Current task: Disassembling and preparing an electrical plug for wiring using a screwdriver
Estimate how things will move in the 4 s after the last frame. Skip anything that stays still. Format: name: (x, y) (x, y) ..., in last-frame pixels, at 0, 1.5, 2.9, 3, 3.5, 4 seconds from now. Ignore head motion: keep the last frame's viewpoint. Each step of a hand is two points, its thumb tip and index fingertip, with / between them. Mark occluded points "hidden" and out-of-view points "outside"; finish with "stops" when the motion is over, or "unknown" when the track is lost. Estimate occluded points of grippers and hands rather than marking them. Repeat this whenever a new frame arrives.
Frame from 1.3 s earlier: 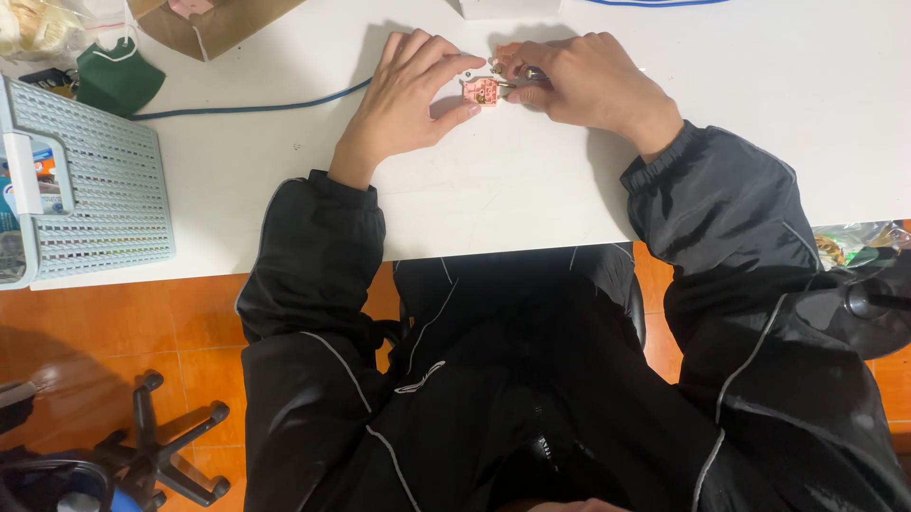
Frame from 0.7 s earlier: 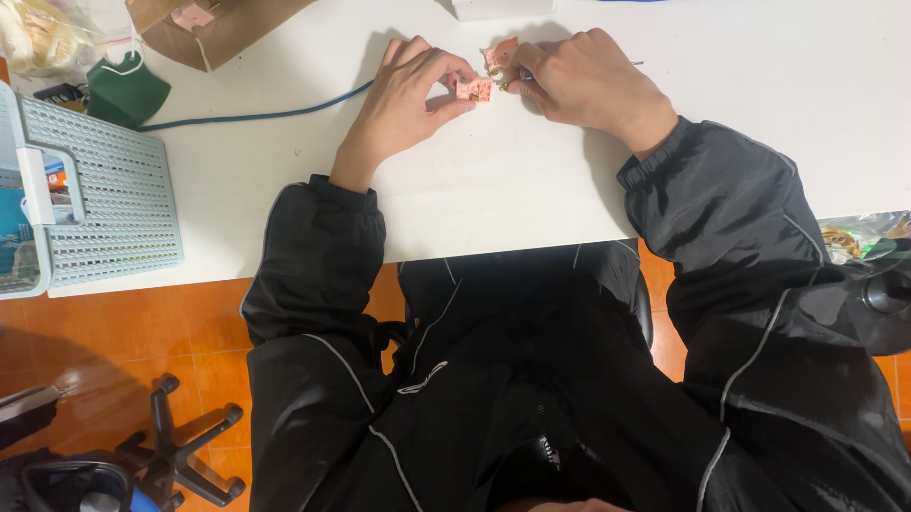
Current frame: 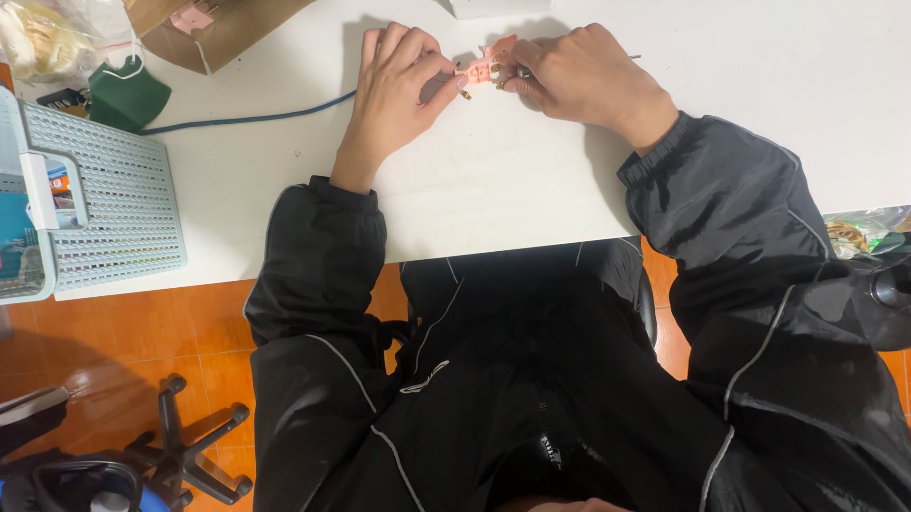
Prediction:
brass plug pin: (465, 95) (465, 98) (466, 65) (465, 64) (465, 57) (473, 60)
left hand: (464, 75)/(449, 77) (463, 99)/(458, 91) (457, 57)/(451, 61) (455, 56)/(449, 62) (453, 52)/(443, 61) (466, 63)/(468, 42)
right hand: (511, 83)/(521, 65) (500, 83)/(502, 81) (476, 68)/(479, 69) (477, 66)/(479, 66) stops

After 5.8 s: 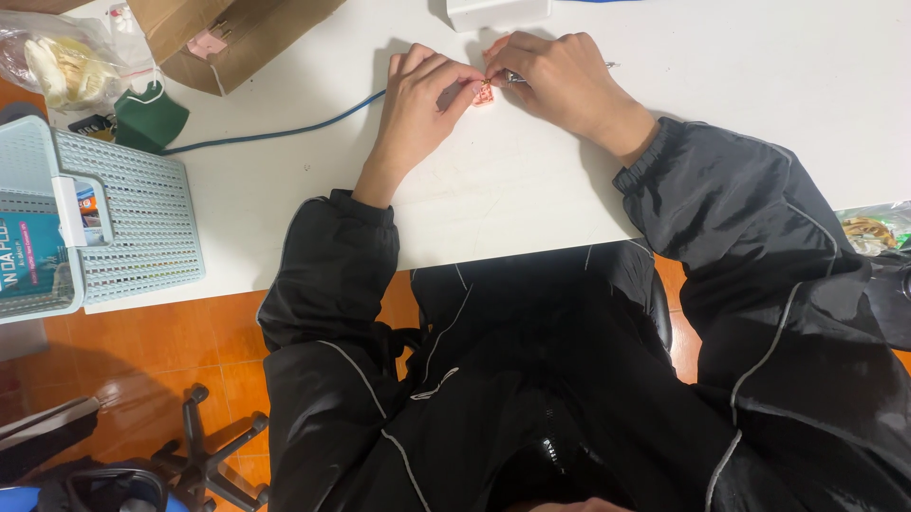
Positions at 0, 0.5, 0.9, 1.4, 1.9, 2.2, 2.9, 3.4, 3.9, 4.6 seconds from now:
clear-handled screwdriver: (515, 77) (525, 61) (528, 56) (540, 62) (538, 54) (533, 58) (531, 52) (521, 69) stops
brass plug pin: hidden hidden hidden (497, 73) (497, 73) (500, 70) (485, 64) (480, 79) (477, 75) (476, 73)
left hand: (478, 83)/(478, 86) (470, 77)/(475, 70) (492, 88)/(483, 92) (439, 57)/(441, 42) (490, 103)/(485, 84) (494, 107)/(490, 78) (464, 72)/(468, 60) (473, 79)/(468, 91) (470, 76)/(468, 83) (468, 74)/(470, 70)
right hand: (503, 71)/(497, 77) (496, 63)/(489, 63) (477, 72)/(479, 56) (508, 77)/(512, 68) (525, 50)/(529, 48) (516, 57)/(522, 52) (503, 50)/(491, 49) (490, 71)/(491, 70) (496, 65)/(491, 67) (486, 71)/(483, 66)

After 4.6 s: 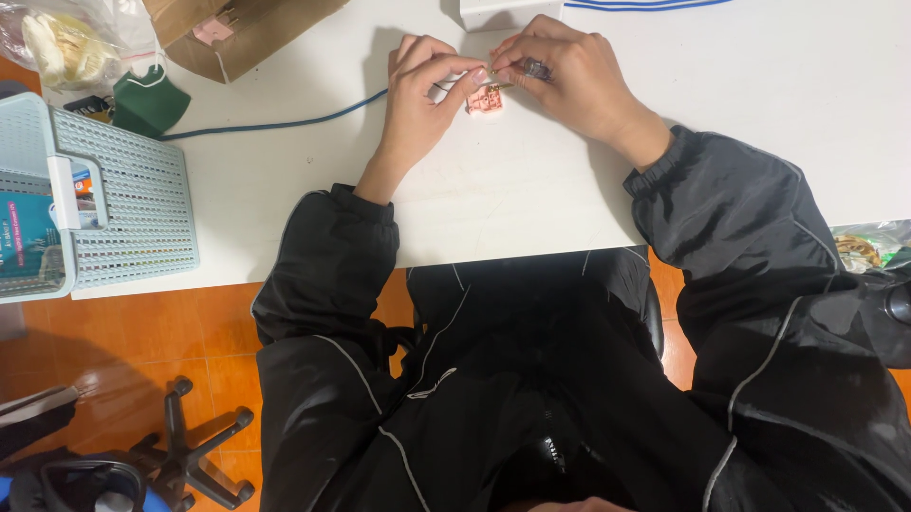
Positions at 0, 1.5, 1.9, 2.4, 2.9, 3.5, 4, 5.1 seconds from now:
clear-handled screwdriver: (535, 68) (531, 90) (527, 92) (526, 98) (528, 91) (524, 97) (527, 98) hidden
brass plug pin: (491, 73) (496, 98) (491, 100) (490, 100) (494, 101) (494, 102) (494, 102) (505, 102)
left hand: (481, 74)/(483, 70) (491, 102)/(488, 97) (492, 103)/(488, 95) (491, 109)/(481, 91) (491, 104)/(486, 98) (488, 96)/(479, 99) (479, 98)/(471, 84) (494, 109)/(490, 87)
right hand: (499, 72)/(497, 67) (507, 97)/(503, 93) (505, 96)/(499, 92) (503, 99)/(500, 94) (503, 98)/(502, 96) (498, 101)/(499, 99) (509, 100)/(506, 99) unknown

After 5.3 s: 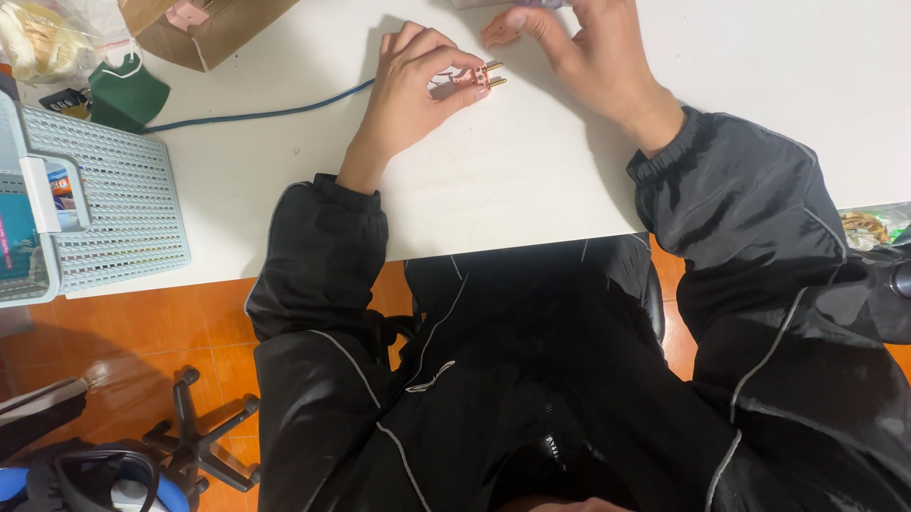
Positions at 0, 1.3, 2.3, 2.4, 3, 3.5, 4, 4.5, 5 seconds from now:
left hand: (487, 91)/(477, 75) (494, 96)/(475, 87) (493, 98)/(475, 92) (493, 98)/(470, 90) (494, 98)/(466, 94) (494, 98)/(473, 89) (490, 99)/(470, 96) (490, 101)/(479, 90) (493, 102)/(469, 92)

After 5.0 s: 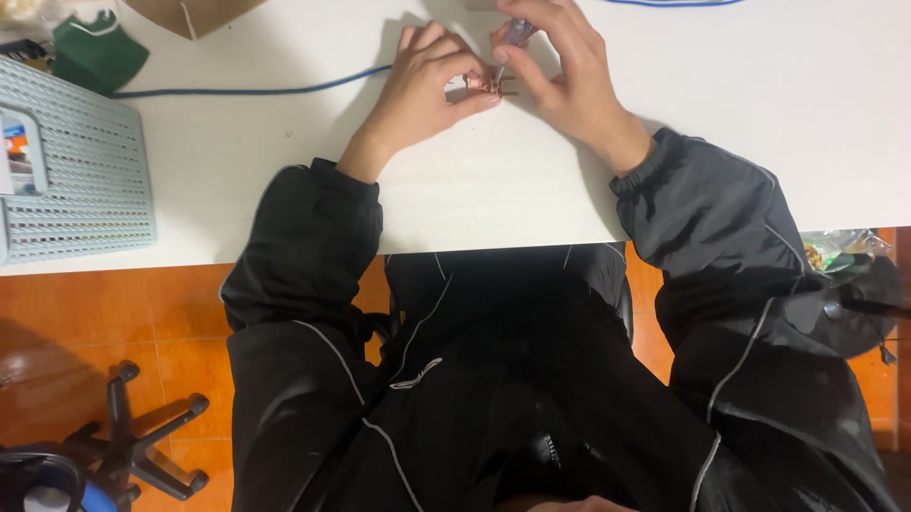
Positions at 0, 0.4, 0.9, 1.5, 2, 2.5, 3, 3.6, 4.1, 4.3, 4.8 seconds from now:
pink plug base half: (483, 82) (484, 88) (482, 89) (482, 89) (482, 89) (480, 97) (480, 91) (479, 91) (479, 94) (476, 90) outside
pink plug cover half: (497, 37) (497, 37) (504, 28) (484, 49) (487, 60) (484, 90) (483, 87) (482, 88) (480, 91) (478, 87) outside
clear-handled screwdriver: (515, 36) (574, 2) (539, 48) (525, 60) (533, 62) (519, 87) (520, 85) (518, 86) (517, 90) (514, 85) (519, 35)
left hand: (500, 103)/(477, 91) (490, 88)/(484, 53) (472, 49)/(474, 28) (473, 52)/(474, 63) (461, 50)/(456, 65) (482, 122)/(487, 63) (474, 109)/(487, 59) (471, 110)/(488, 63) (470, 113)/(484, 74) (476, 98)/(489, 59) outside/(408, 8)
right hand: (499, 45)/(502, 8) (550, 10)/outside (522, 40)/(510, 29) (482, 75)/(496, 30) (490, 87)/(497, 46) (491, 109)/(490, 77) (496, 109)/(496, 77) (496, 104)/(501, 79) (493, 107)/(499, 79) (491, 104)/(495, 73) (510, 31)/(491, 14)

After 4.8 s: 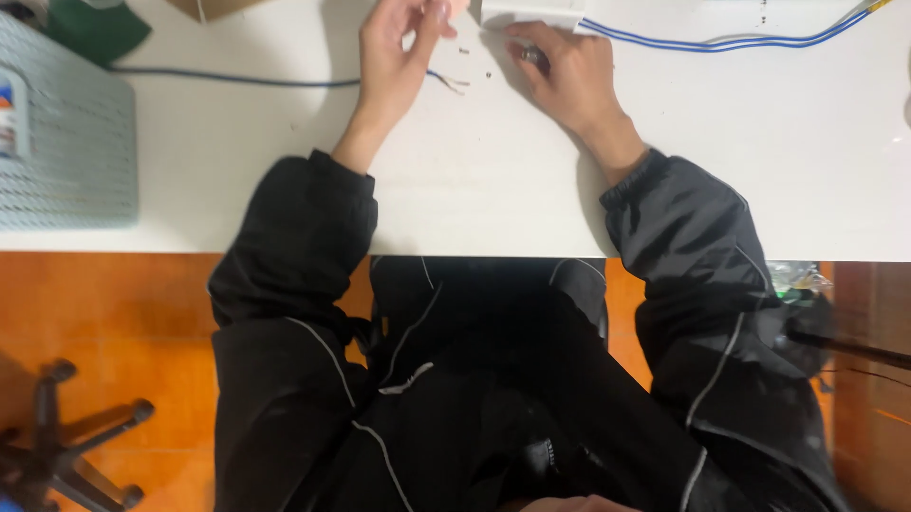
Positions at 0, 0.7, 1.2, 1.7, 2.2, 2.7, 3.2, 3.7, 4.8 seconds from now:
pink plug base half: (455, 6) (462, 7) (481, 50) (489, 44) (488, 53) outside outside outside (469, 22)
pink plug cover half: (455, 4) (461, 5) (483, 48) (491, 43) (491, 53) outside outside outside (470, 20)
clear-handled screwdriver: (534, 55) (513, 71) (520, 66) (535, 46) (532, 57) (495, 48) (480, 51) (501, 29) (508, 35)
small metal screw: (464, 51) (464, 51) (464, 51) (464, 51) (464, 51) (464, 51) (455, 49) (465, 19) (471, 21)
left hand: (440, 8)/(438, 16) (454, 17)/outside (485, 58)/(500, 25) (485, 57)/(500, 27) (486, 57)/(496, 32) outside outside outside (459, 18)/(475, 23)
right hand: (526, 51)/(510, 33) (511, 72)/(501, 67) (518, 62)/(507, 51) (495, 51)/(513, 19) (496, 52)/(502, 49) (478, 44)/(484, 23) (464, 46)/(466, 45) (477, 24)/(471, 20) (483, 26)/(474, 26)

